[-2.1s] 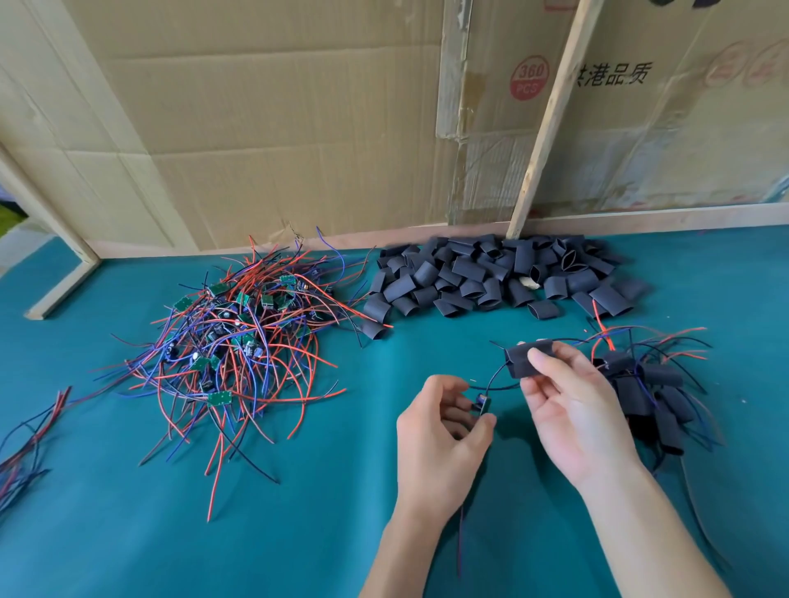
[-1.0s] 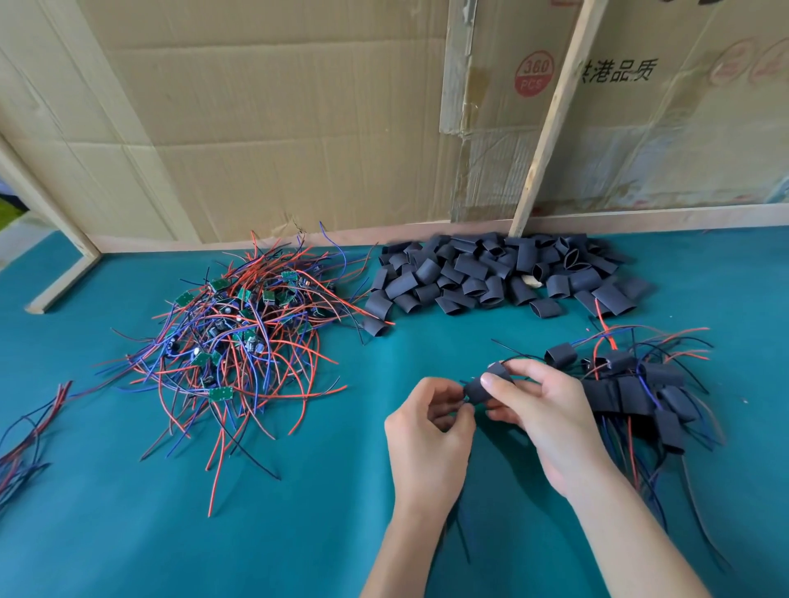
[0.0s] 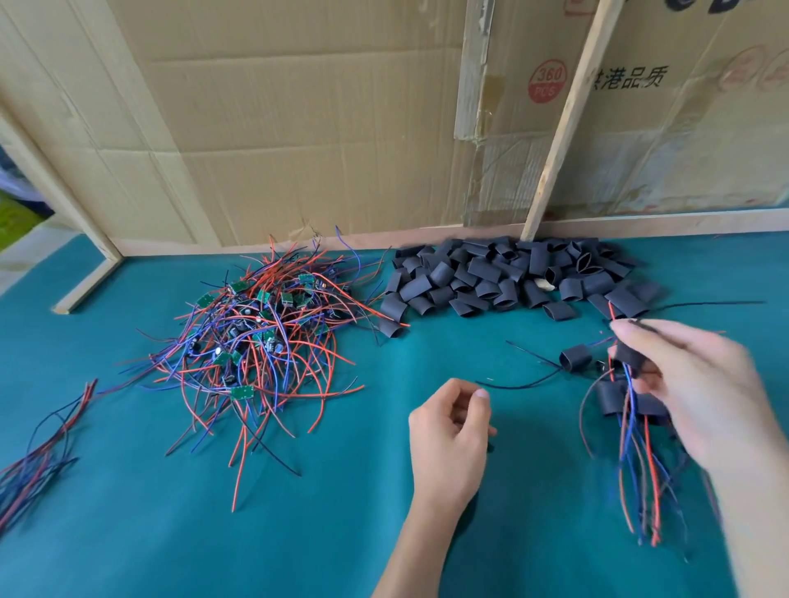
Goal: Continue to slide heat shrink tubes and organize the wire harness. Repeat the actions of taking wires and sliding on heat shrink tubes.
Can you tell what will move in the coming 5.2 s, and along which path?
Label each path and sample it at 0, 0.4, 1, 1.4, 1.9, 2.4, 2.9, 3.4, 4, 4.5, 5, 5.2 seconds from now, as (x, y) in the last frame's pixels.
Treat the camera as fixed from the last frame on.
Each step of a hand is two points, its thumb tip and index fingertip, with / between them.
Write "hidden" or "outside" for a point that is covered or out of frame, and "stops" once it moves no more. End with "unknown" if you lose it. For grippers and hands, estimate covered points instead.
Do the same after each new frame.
small circuit board with wires: hidden hidden hidden hidden hidden (440, 350) (443, 391) (463, 388) (473, 393) (470, 388) (465, 408) (464, 410)
black heat shrink tube: hidden hidden hidden hidden hidden hidden (512, 377) (499, 383) (484, 391) (498, 386) (579, 351) (576, 351)
black heat shrink tube: (388, 327) (388, 327) (402, 331) (412, 333) (407, 336) (400, 339) stops
left hand: (480, 394)/(488, 413) (476, 401)/(487, 407) (476, 401)/(474, 418) (446, 389)/(443, 371) (465, 394)/(457, 394) (419, 377)/(425, 360) (450, 405)/(449, 367) (487, 390)/(479, 371) (496, 394)/(488, 371) (466, 394)/(481, 378) (469, 417)/(491, 399) (468, 418)/(489, 403)
right hand: (617, 331)/(613, 331) (485, 310)/(479, 312) (393, 330)/(394, 321) (425, 325)/(414, 324) (352, 311)/(366, 314) (436, 345)/(452, 360) (494, 349)/(482, 352) (472, 368)/(454, 342) (486, 390)/(474, 365) (505, 385)/(488, 365) (593, 331)/(597, 336) (594, 331)/(595, 336)

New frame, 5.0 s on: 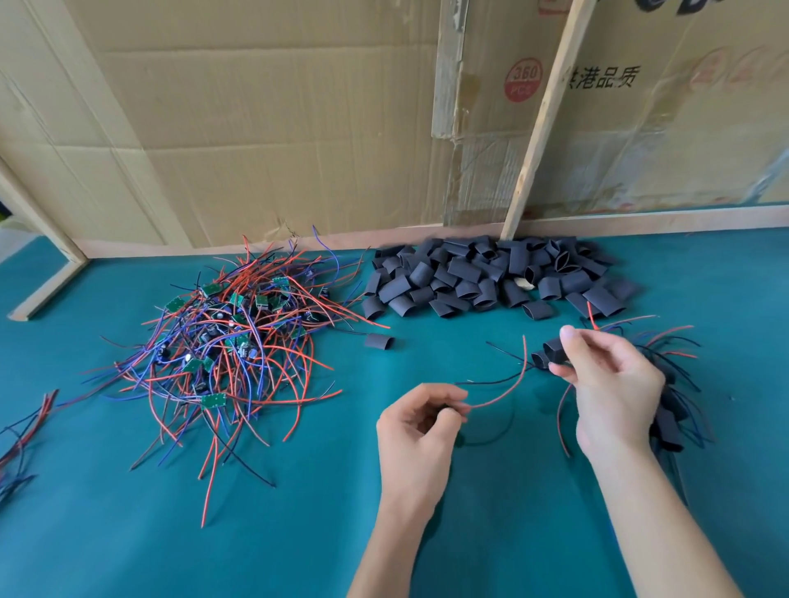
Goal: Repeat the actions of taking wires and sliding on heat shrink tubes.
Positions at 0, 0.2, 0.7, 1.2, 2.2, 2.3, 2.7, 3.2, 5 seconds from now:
small circuit board with wires: (444, 411) (443, 413) (446, 412) (454, 397) (464, 392) (466, 393) (468, 390) (467, 390) hidden
black heat shrink tube: (557, 350) (554, 350) (543, 348) (471, 381) (466, 385) (467, 384) (470, 385) (473, 386) hidden
left hand: (448, 420)/(470, 401) (447, 422)/(468, 405) (450, 420)/(469, 405) (449, 414)/(459, 379) (456, 392)/(464, 395) (452, 390)/(462, 397) (463, 397)/(465, 391) (463, 399)/(463, 391) (416, 387)/(412, 375)
right hand: (571, 330)/(574, 335) (571, 330)/(573, 335) (553, 328)/(554, 333) (475, 362)/(493, 341) (461, 365)/(469, 367) (461, 362)/(468, 372) (465, 361)/(469, 374) (465, 361)/(477, 371) (379, 336)/(372, 336)

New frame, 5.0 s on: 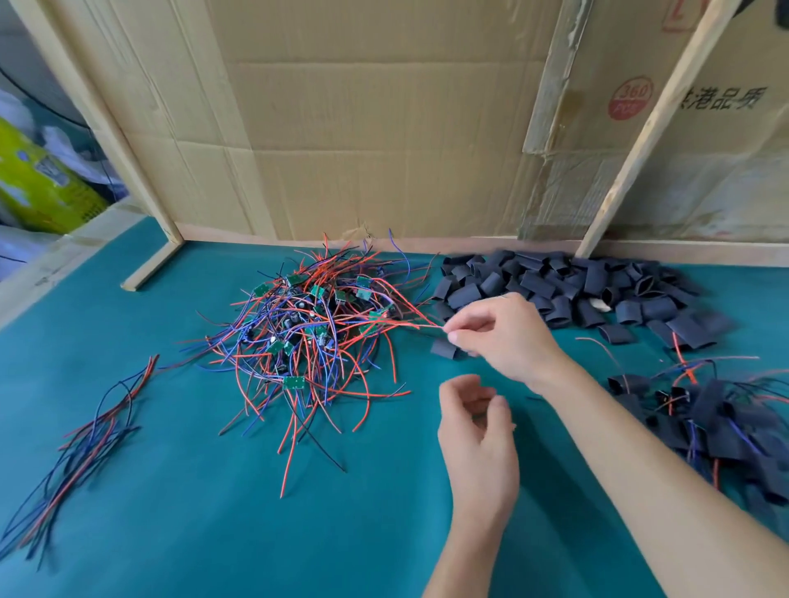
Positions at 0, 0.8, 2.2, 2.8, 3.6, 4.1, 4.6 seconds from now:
black heat shrink tube: (445, 349) (445, 349) (437, 364) (542, 307) (585, 418) (597, 387) (595, 381)
small circuit board with wires: (378, 318) (452, 374) (501, 415) (498, 422) (485, 417) (480, 410) (478, 413)
left hand: (487, 396)/(485, 383) (446, 384)/(467, 398) (528, 425)/(514, 434) (512, 407)/(505, 400) (500, 399)/(490, 378) (488, 396)/(500, 381) (484, 395)/(498, 383)
right hand: (455, 340)/(449, 339) (543, 502)/(535, 494) (448, 386)/(422, 361) (521, 324)/(527, 297) (569, 403)/(584, 401) (605, 365)/(619, 376) (610, 357)/(620, 391)

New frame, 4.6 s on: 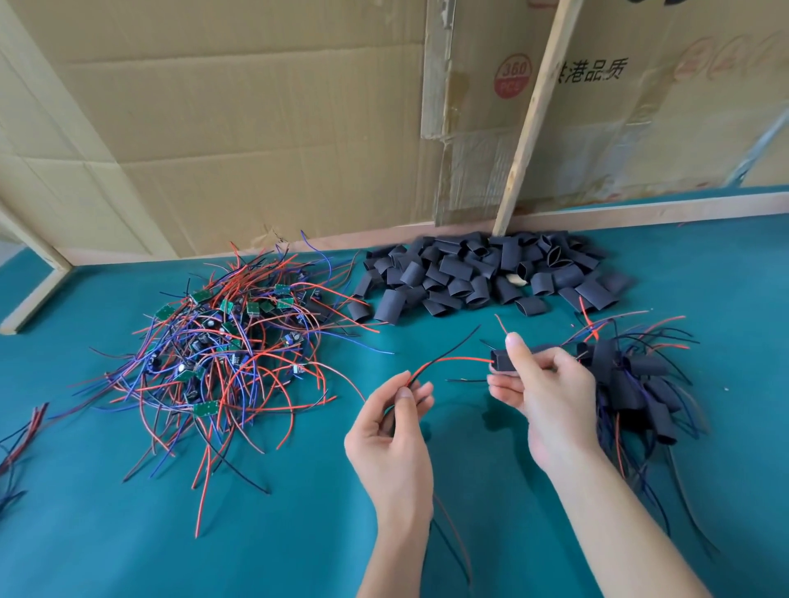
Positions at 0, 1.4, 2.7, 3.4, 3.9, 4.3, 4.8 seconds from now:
black heat shrink tube: (507, 360) (503, 359) (475, 370) (488, 369) (467, 376) stops
small circuit board with wires: (393, 413) (395, 416) (416, 415) (463, 398) (455, 389) stops
left hand: (399, 393)/(409, 380) (404, 402)/(420, 389) (427, 401)/(441, 391) (454, 409)/(454, 402) (445, 404)/(447, 395) (447, 403)/(450, 395) (446, 404)/(456, 399)
right hand: (513, 337)/(525, 368) (513, 337)/(527, 367) (484, 344)/(481, 362) (489, 348)/(494, 354) (470, 355)/(473, 357) (476, 366)/(472, 349) (471, 394)/(464, 356)

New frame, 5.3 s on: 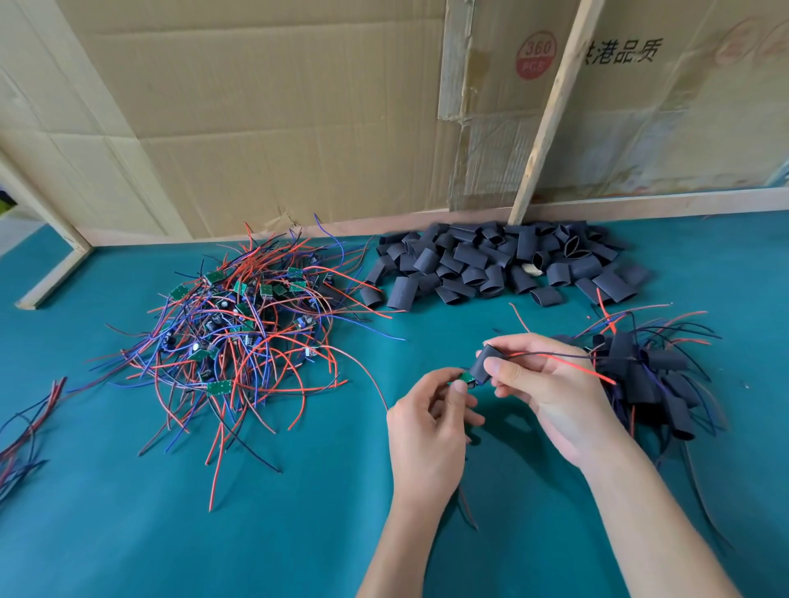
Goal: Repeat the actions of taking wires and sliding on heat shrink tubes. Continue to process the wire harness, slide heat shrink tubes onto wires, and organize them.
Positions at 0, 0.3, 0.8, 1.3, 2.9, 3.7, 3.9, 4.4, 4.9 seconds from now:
black heat shrink tube: (485, 365) (469, 359) (465, 360) (463, 364) hidden hidden hidden hidden hidden
small circuit board with wires: (470, 380) (456, 373) (459, 367) (461, 371) hidden hidden hidden hidden hidden
small circuit board with wires: hidden hidden hidden hidden (333, 339) (410, 392) (411, 390) (415, 395) (429, 392)
black heat shrink tube: (402, 292) (402, 292) (402, 292) (402, 292) (402, 292) (402, 292) (400, 300) (433, 366) (453, 382)
left hand: (455, 383)/(466, 378) (439, 374)/(449, 371) (445, 372)/(450, 368) (452, 381)/(454, 373) (440, 394)/(447, 404) (410, 372)/(424, 360) (408, 371)/(422, 359) (418, 372)/(414, 339) (437, 375)/(445, 344)
right hand: (495, 370)/(489, 346) (479, 361)/(473, 346) (473, 364)/(468, 347) (467, 359)/(456, 351) (363, 324)/(357, 339) (429, 338)/(432, 348) (386, 316)/(380, 301) (441, 385)/(448, 353) (451, 381)/(464, 363)

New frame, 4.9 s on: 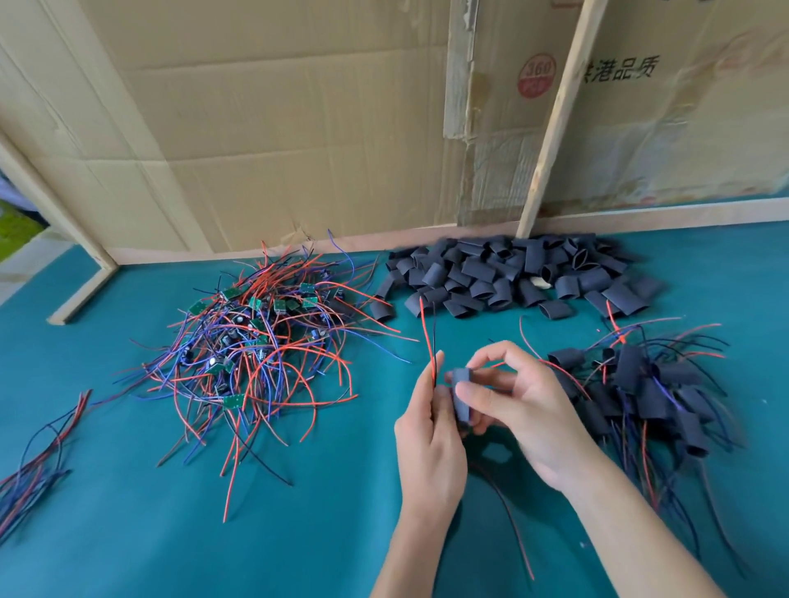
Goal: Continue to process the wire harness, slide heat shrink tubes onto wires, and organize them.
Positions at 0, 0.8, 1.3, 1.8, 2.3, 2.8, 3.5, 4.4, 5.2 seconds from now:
small circuit board with wires: (438, 404) (491, 415) (501, 416) (492, 418) (475, 419) (486, 392) (488, 402) hidden hidden
black heat shrink tube: (461, 395) (558, 335) (560, 331) (546, 358) (480, 398) (510, 373) (497, 394) hidden hidden
left hand: (446, 387)/(453, 357) (495, 408)/(519, 380) (504, 413)/(526, 387) (503, 412)/(520, 391) (485, 431)/(464, 358) (476, 404)/(486, 398) (477, 413)/(482, 402) (481, 403)/(483, 411) unknown
right hand: (458, 393)/(471, 376) (573, 325)/(579, 335) (578, 313)/(580, 324) (563, 333)/(564, 328) (475, 382)/(481, 363) (513, 354)/(521, 348) (495, 359)/(507, 370) (622, 308)/(629, 298) (367, 338)/(343, 335)

